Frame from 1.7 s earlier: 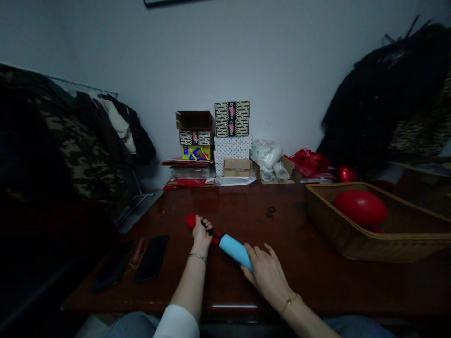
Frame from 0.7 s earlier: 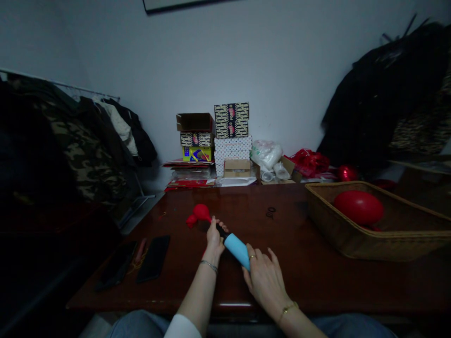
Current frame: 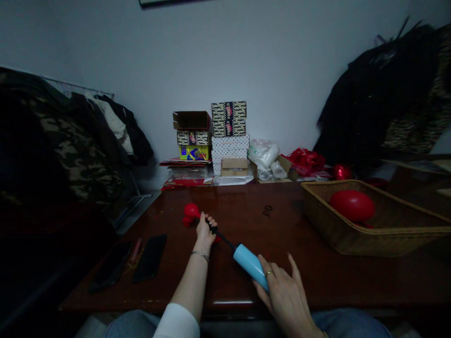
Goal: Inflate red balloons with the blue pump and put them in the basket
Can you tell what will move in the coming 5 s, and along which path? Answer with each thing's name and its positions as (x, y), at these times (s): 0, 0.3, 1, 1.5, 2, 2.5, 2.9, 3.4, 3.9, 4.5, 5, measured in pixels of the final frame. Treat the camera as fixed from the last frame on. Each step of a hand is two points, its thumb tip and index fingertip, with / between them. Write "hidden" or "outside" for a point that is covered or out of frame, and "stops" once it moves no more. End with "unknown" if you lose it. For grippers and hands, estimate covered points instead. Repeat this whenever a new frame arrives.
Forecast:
blue hand pump: (249, 263) (238, 250) (248, 243) (237, 236) (241, 248) (245, 252) (238, 245) (247, 259) (244, 248) (253, 264) (245, 253)
red balloon: (192, 211) (202, 211) (183, 197) (201, 201) (199, 203) (205, 205) (208, 210) (199, 208) (212, 211) (196, 207) (201, 209)
left hand: (204, 211)/(207, 217) (212, 214)/(215, 222) (197, 199)/(199, 203) (212, 204)/(214, 209) (211, 206)/(213, 212) (216, 211)/(218, 216) (219, 216)/(221, 217) (207, 208)/(210, 215) (219, 213)/(223, 221) (206, 208)/(208, 214) (211, 210)/(213, 217)
right hand: (260, 278)/(258, 256) (248, 262)/(248, 244) (257, 255)/(258, 237) (245, 248)/(250, 234) (249, 262)/(253, 245) (253, 263)/(255, 251) (244, 257)/(249, 242) (255, 271)/(257, 255) (251, 260)/(256, 248) (262, 278)/(263, 259) (252, 264)/(255, 250)

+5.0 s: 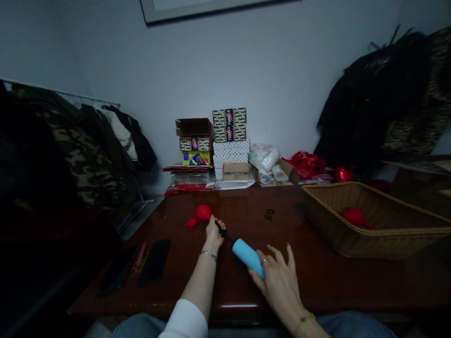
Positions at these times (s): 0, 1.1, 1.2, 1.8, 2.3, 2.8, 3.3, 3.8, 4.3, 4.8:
blue hand pump: (247, 255) (252, 261) (248, 256) (246, 255) (252, 260) (238, 249) (258, 270) (244, 253) (250, 263) (258, 268)
right hand: (254, 266)/(257, 252) (260, 273)/(262, 257) (256, 267)/(259, 253) (253, 266)/(256, 250) (260, 271)/(262, 255) (245, 260)/(249, 246) (266, 282)/(267, 265) (252, 264)/(255, 251) (258, 276)/(259, 259) (266, 279)/(266, 262)

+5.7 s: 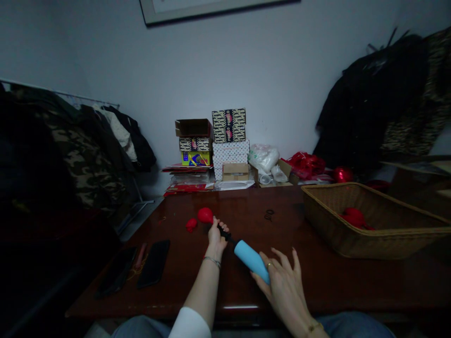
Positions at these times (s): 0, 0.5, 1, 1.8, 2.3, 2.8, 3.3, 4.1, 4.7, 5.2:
blue hand pump: (249, 258) (257, 260) (246, 259) (251, 258) (252, 262) (258, 268) (242, 255) (256, 269) (245, 258) (250, 264)
right hand: (258, 270)/(260, 255) (265, 271)/(267, 256) (256, 270)/(258, 255) (259, 267)/(261, 254) (261, 274)/(262, 257) (266, 280)/(267, 263) (250, 266)/(253, 251) (263, 281)/(265, 264) (252, 271)/(256, 255) (259, 276)/(262, 260)

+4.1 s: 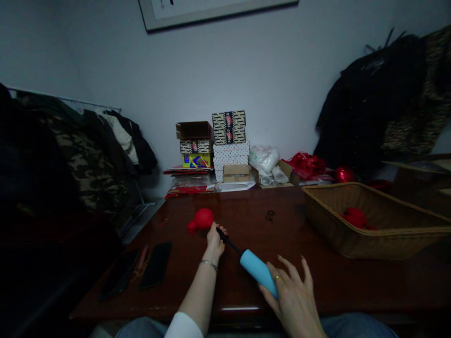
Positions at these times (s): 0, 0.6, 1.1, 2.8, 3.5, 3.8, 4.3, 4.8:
blue hand pump: (256, 270) (246, 259) (250, 265) (243, 254) (265, 279) (251, 261) (255, 268) (263, 275)
right hand: (264, 282)/(266, 265) (253, 272)/(257, 256) (259, 277)/(262, 261) (249, 264)/(254, 256) (274, 292)/(275, 275) (259, 273)/(262, 260) (261, 282)/(265, 266) (270, 289)/(271, 273)

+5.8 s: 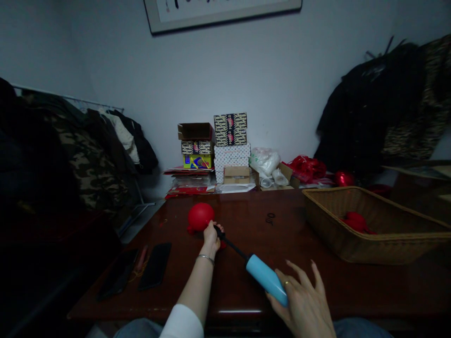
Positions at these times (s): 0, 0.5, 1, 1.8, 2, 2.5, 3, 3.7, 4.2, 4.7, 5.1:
blue hand pump: (265, 277) (248, 259) (254, 271) (246, 256) (243, 258) (264, 280) (245, 257) (263, 277) (252, 265) (243, 257) (261, 274)
red balloon: (201, 217) (207, 221) (201, 217) (208, 221) (206, 220) (199, 218) (206, 220) (192, 213) (200, 216) (201, 217) (188, 211)
left hand: (213, 219)/(214, 223) (222, 225)/(224, 229) (213, 221)/(214, 225) (223, 226)/(225, 229) (221, 225)/(223, 229) (212, 220)/(213, 224) (222, 225)/(223, 229) (210, 215)/(211, 221) (215, 220)/(217, 226) (216, 222)/(218, 226) (206, 214)/(207, 218)
right hand: (273, 291)/(273, 274) (256, 270)/(258, 258) (260, 283)/(263, 266) (253, 267)/(255, 256) (249, 268)/(253, 257) (274, 294)/(273, 275) (253, 269)/(254, 258) (272, 290)/(271, 271) (260, 277)/(260, 263) (251, 268)/(252, 255) (271, 287)/(269, 266)

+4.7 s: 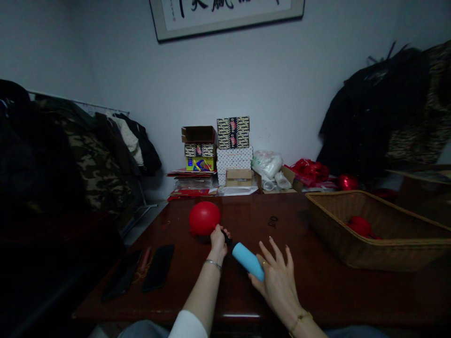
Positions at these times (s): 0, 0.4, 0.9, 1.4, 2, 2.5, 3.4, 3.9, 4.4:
blue hand pump: (247, 260) (265, 278) (258, 267) (245, 256) (269, 277) (252, 259) (271, 282) (252, 263) (252, 265)
red balloon: (204, 219) (192, 213) (203, 213) (205, 219) (193, 214) (207, 218) (194, 216) (205, 218) (203, 223)
left hand: (220, 225)/(221, 228) (210, 216)/(211, 220) (219, 220)/(220, 224) (222, 224)/(223, 228) (213, 217)/(212, 220) (224, 223)/(224, 227) (213, 220)/(213, 223) (224, 226)/(224, 229) (222, 227)/(223, 230)
right hand: (255, 271)/(256, 259) (275, 291)/(273, 270) (268, 279)/(268, 264) (252, 265)/(254, 256) (279, 291)/(277, 271) (261, 270)/(261, 259) (281, 296)/(278, 274) (263, 275)/(262, 261) (262, 278)/(261, 263)

